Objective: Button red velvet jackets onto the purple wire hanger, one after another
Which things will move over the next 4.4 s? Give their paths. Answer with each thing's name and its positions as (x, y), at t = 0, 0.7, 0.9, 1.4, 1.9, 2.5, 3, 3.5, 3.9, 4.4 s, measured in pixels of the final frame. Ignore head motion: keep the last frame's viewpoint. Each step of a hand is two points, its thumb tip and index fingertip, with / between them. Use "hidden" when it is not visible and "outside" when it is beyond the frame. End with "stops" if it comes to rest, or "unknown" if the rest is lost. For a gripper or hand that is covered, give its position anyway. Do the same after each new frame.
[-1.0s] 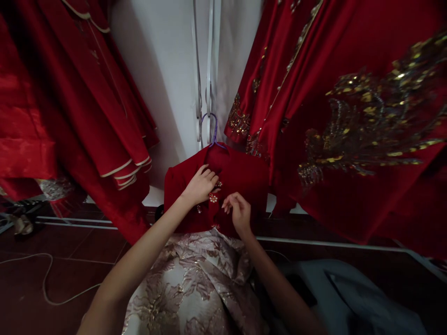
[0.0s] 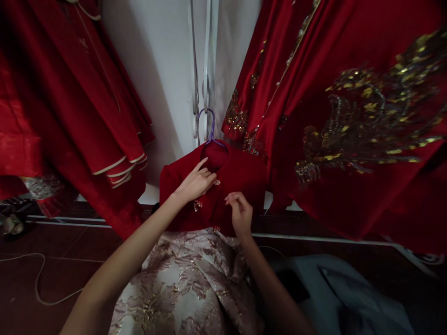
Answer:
red velvet jacket: (213, 188) (208, 171) (209, 168) (171, 208) (169, 218) stops
pink floral brocade dress: (192, 281) (192, 281) (192, 281) (204, 255) (204, 256) (200, 257) (204, 262) stops
left hand: (215, 181)/(213, 182) (168, 168)/(162, 148) (159, 171)/(155, 160) (153, 194)/(155, 195) (171, 170)/(172, 161) (164, 185)/(165, 189) (212, 194)/(215, 191) (213, 195)/(212, 195) stops
right hand: (231, 196)/(229, 203) (229, 165)/(235, 170) (244, 161)/(246, 164) (255, 163)/(263, 175) (259, 166)/(257, 167) (274, 183)/(272, 184) (261, 175)/(258, 174) (282, 166)/(279, 165) (287, 167)/(285, 167) (286, 167)/(284, 168)

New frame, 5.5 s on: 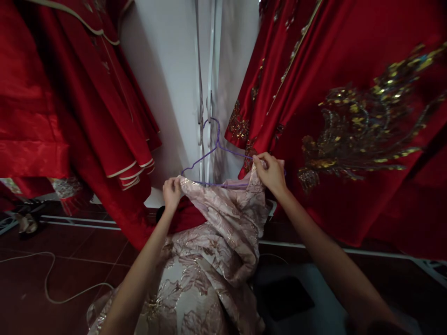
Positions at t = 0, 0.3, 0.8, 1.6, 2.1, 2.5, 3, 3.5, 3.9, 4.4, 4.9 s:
red velvet jacket: (184, 218) (184, 218) (184, 218) (184, 218) (175, 217) (171, 200) (185, 196) (174, 195) (175, 191) (189, 181) (199, 173)
pink floral brocade dress: (208, 259) (207, 257) (206, 258) (206, 258) (205, 252) (208, 253) (207, 255) (205, 259) (204, 256) (205, 271) (205, 271)
left hand: (181, 180)/(183, 182) (174, 184)/(175, 185) (171, 185)/(172, 185) (180, 172)/(185, 174) (167, 213)/(165, 212) (179, 158)/(177, 162) (194, 164)/(190, 172) (185, 161)/(189, 166) (187, 161)/(192, 164) (191, 166)/(193, 170) (189, 165)/(188, 170)
right hand: (254, 159)/(254, 162) (255, 158)/(255, 162) (256, 157)/(256, 161) (253, 161)/(252, 165) (250, 162)/(250, 166) (248, 166)/(250, 172) (235, 170)/(246, 173) (214, 187)/(212, 188) (215, 187)/(209, 186) (229, 166)/(228, 161) (276, 157)/(274, 154)

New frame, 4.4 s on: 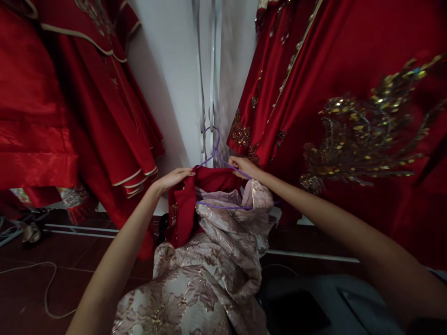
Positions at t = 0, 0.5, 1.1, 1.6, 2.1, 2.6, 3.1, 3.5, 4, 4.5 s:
red velvet jacket: (193, 190) (203, 182) (217, 186) (219, 185) (221, 199) stops
left hand: (194, 175)/(196, 179) (192, 174)/(192, 179) (200, 182)/(196, 184) (193, 194)/(191, 190) (218, 211)/(217, 199) (217, 212)/(213, 207) (220, 210)/(220, 208) (218, 208)/(219, 207) (212, 233)/(215, 209) (205, 225)/(206, 207)
right hand: (232, 174)/(231, 169) (278, 165)/(276, 162) (239, 182)/(244, 186) (235, 204)/(241, 202) (217, 202)/(218, 200) (222, 210)/(221, 202) (224, 205)/(221, 198) (221, 207)/(220, 197) (232, 236)/(232, 208) (237, 229)/(235, 222)

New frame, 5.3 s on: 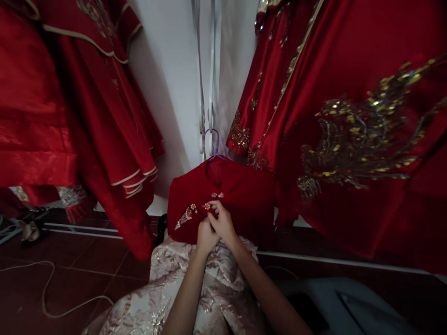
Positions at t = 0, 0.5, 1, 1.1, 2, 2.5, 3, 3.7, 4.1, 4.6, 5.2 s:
left hand: (220, 225)/(221, 216) (194, 217)/(193, 211) (194, 217)/(195, 210) (194, 217)/(195, 210) (197, 214)/(194, 208) (196, 214)/(193, 210) (204, 230)/(207, 223) (206, 230)/(208, 226) (206, 230)/(207, 225) (204, 229)/(204, 227) (207, 230)/(207, 229)
right hand: (211, 211)/(210, 203) (205, 213)/(208, 211) (204, 211)/(206, 210) (203, 211)/(205, 209) (201, 210)/(202, 210) (201, 210)/(201, 208) (228, 225)/(225, 223) (227, 234)/(226, 227) (224, 232)/(228, 231) (207, 219)/(209, 220) (212, 224)/(214, 223)

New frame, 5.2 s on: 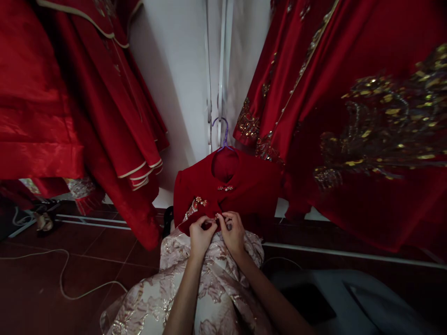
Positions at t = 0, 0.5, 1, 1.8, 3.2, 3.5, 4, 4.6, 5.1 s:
left hand: (216, 223)/(216, 222) (215, 223)/(211, 217) (217, 223)/(215, 221) (218, 223)/(214, 223) (218, 224)/(216, 224) (218, 224)/(216, 224) (218, 217)/(214, 211) (202, 203)/(203, 200) (217, 195)/(219, 194)
right hand: (221, 217)/(223, 216) (225, 217)/(227, 212) (226, 219)/(227, 212) (229, 219)/(228, 212) (225, 224)/(227, 214) (225, 224)/(228, 215) (227, 225)/(229, 217) (228, 226)/(229, 218) (230, 227)/(230, 220)

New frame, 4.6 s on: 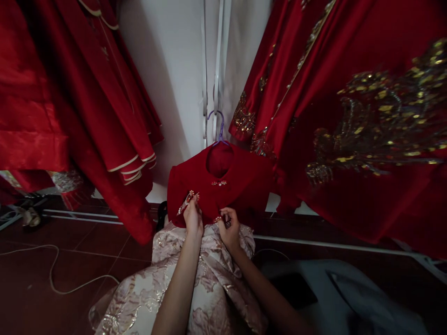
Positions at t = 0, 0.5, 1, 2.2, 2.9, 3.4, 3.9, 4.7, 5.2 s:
red velvet jacket: (220, 188) (221, 188) (221, 187) (224, 186) (225, 184) (226, 167) (180, 208) stops
pink floral brocade dress: (207, 277) (207, 277) (207, 277) (207, 277) (207, 277) (217, 249) (213, 244) (210, 249) (216, 248)
left hand: (196, 197)/(197, 195) (211, 190)/(213, 189) (221, 185)/(221, 182) (221, 182)/(222, 183) (197, 178)/(195, 159) (180, 171)/(182, 163) (172, 196)/(172, 186) (173, 188)/(172, 191) (226, 188)/(229, 183)
right hand: (222, 220)/(222, 212) (223, 221)/(223, 214) (227, 224)/(226, 218) (235, 190)/(234, 191) (221, 168)/(240, 164) (252, 168)/(262, 174) (262, 168)/(260, 172) (281, 178)/(279, 178) (274, 167)/(271, 165)

